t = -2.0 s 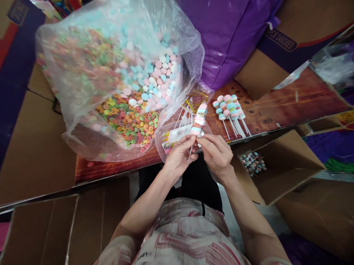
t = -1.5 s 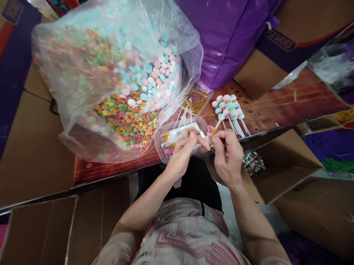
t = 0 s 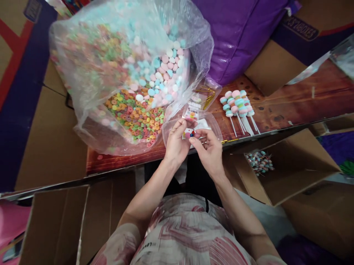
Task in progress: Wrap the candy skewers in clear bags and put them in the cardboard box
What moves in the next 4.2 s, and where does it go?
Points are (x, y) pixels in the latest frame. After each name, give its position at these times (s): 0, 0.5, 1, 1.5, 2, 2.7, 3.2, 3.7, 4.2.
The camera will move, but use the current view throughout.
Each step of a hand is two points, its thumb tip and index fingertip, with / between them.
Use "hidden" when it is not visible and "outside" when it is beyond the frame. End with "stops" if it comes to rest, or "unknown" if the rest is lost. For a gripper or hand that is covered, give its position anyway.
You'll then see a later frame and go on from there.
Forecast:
small clear printed bag: (191, 118) (194, 125) (197, 133) (196, 128) (197, 131) (198, 130) (198, 127) (192, 124) (194, 125)
pastel marshmallow candy skewer: (240, 104) (240, 104) (240, 104) (240, 104) (240, 104) (240, 104) (242, 107) (233, 121) (228, 135)
left hand: (189, 118)/(189, 122) (193, 120)/(191, 123) (202, 128)/(194, 133) (196, 126)/(191, 130) (194, 125)/(191, 130) (201, 123)/(193, 128) (194, 119)/(188, 126) (186, 114)/(186, 123) (187, 113)/(185, 125)
right hand: (190, 137)/(195, 133) (199, 131)/(200, 135) (211, 127)/(211, 141) (209, 132)/(209, 135) (214, 129)/(213, 144) (220, 128)/(223, 145) (245, 116)/(249, 118) (246, 134)/(242, 136) (245, 145)/(241, 147)

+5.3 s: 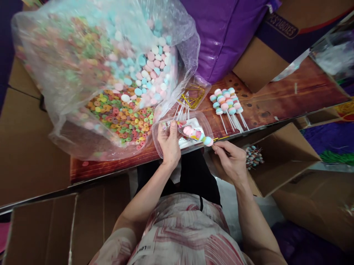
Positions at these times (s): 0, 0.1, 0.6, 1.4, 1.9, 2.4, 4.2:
small clear printed bag: (183, 129) (182, 128) (181, 125) (184, 125) (182, 124) (181, 120) (167, 108)
pastel marshmallow candy skewer: (199, 136) (199, 136) (195, 136) (191, 133) (181, 124) (181, 121) (164, 110)
left hand: (176, 119)/(173, 119) (175, 119)/(174, 120) (184, 122)/(182, 124) (189, 123)/(191, 126) (187, 120)/(190, 124) (193, 125)/(193, 128) (169, 120)/(168, 131)
right hand: (215, 146)/(211, 148) (214, 146)/(211, 148) (209, 149)/(206, 152) (200, 143)/(199, 151) (199, 148)/(200, 157) (194, 146)/(194, 153) unknown

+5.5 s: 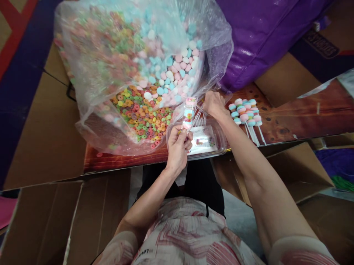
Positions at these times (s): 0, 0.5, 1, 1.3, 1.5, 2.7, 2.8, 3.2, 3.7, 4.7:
small clear printed bag: (189, 115) (189, 116) (191, 116) (204, 120) (211, 121) (211, 121) (209, 121) (212, 119) (214, 141) hidden
pastel marshmallow candy skewer: (189, 116) (189, 118) (191, 117) (204, 121) (211, 122) (210, 123) (209, 122) (212, 121) (214, 141) hidden
gold twist tie: hidden (214, 90) (206, 118) (194, 134) (198, 134) (207, 142) (206, 142) (213, 144) (226, 145) hidden
left hand: (190, 127)/(185, 132) (190, 127)/(185, 129) (192, 127)/(184, 129) (199, 133)/(192, 135) (204, 135)/(197, 139) (211, 138)/(205, 139) (211, 137)/(204, 139) (213, 138)/(207, 140) (206, 133)/(213, 148) (197, 135)/(200, 138)
right hand: (203, 103)/(201, 100) (214, 96)/(208, 96) (205, 119)/(203, 121) (195, 136)/(200, 140) (198, 136)/(205, 141) (211, 141)/(207, 144) (213, 144)/(203, 140) (211, 142)/(206, 142) (221, 142)/(217, 143) (250, 156)/(246, 155)

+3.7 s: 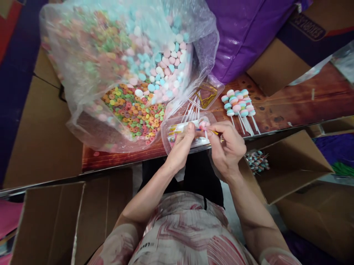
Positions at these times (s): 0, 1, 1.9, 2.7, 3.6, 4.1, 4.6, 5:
small clear printed bag: hidden (196, 131) (191, 124) (197, 132) (194, 126) (190, 120) (191, 124) (191, 126)
pastel marshmallow candy skewer: (233, 102) (233, 102) (233, 102) (233, 102) (234, 101) (224, 123) (216, 134) (205, 132)
left hand: (194, 122)/(204, 137) (190, 127)/(194, 130) (196, 124)/(188, 131) (192, 122)/(188, 132) (183, 114)/(179, 127) (178, 111)/(176, 120) (185, 113)/(180, 122) (183, 113)/(181, 122)
right hand: (209, 130)/(205, 131) (242, 144)/(239, 143) (206, 129)/(207, 142) (215, 126)/(216, 144) (237, 113)/(239, 114) (239, 137)/(236, 137) (233, 144)/(230, 145) (222, 144)/(218, 146)

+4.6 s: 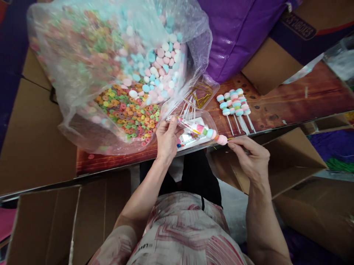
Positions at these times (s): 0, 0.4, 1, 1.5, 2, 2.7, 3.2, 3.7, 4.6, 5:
small clear printed bag: (186, 125) (186, 126) (187, 126) (186, 127) (185, 127) (183, 127) (184, 124) (178, 119) (171, 110) (170, 107)
pastel marshmallow candy skewer: (211, 134) (201, 133) (197, 135) (191, 131) (189, 130) (185, 130) (184, 125) (178, 121) (168, 110) (168, 108)
left hand: (180, 114)/(175, 123) (178, 114)/(177, 123) (194, 121)/(190, 125) (190, 118)/(189, 125) (180, 113)/(183, 122) (180, 116)/(185, 122) (189, 120)/(192, 126) (192, 126)/(194, 128) (176, 121)/(175, 128) (173, 119)/(171, 128)
right hand: (229, 144)/(226, 145) (218, 144)/(214, 146) (210, 146)/(207, 152) (206, 142)/(202, 147) (203, 141)/(203, 148) (197, 140)/(198, 148) (193, 136)/(196, 145) (193, 144)/(195, 153) (192, 95)/(193, 99) (197, 96)/(197, 98)

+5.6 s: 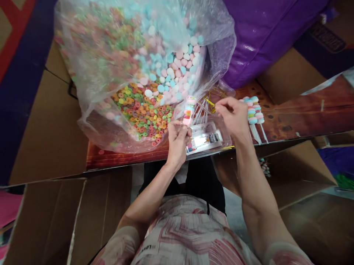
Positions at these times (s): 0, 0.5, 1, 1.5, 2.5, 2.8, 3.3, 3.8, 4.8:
small clear printed bag: (189, 113) (208, 117) (217, 124) (221, 125) (223, 144) (225, 126) (278, 173) hidden hidden
pastel marshmallow candy skewer: (188, 114) (208, 119) (217, 125) (220, 126) (225, 143) (225, 129) (281, 175) hidden hidden
gold twist tie: (211, 104) (195, 131) (206, 143) (207, 141) (236, 143) (239, 154) hidden hidden hidden
small clear printed bag: hidden hidden hidden hidden hidden hidden (205, 135) (203, 135) (193, 128)
left hand: (190, 122)/(182, 126) (205, 132)/(198, 136) (212, 137)/(203, 142) (212, 139)/(208, 138) (212, 129)/(214, 151) (239, 151)/(234, 157) (198, 140)/(201, 135) (197, 128)/(201, 129) (192, 119)/(185, 124)
right hand: (215, 107)/(213, 109) (201, 132)/(204, 139) (209, 141)/(207, 143) (207, 138)/(208, 142) (230, 143)/(223, 144) (237, 160)/(227, 158) (275, 166)/(262, 161) (216, 152)/(213, 154) (194, 126)/(198, 136)

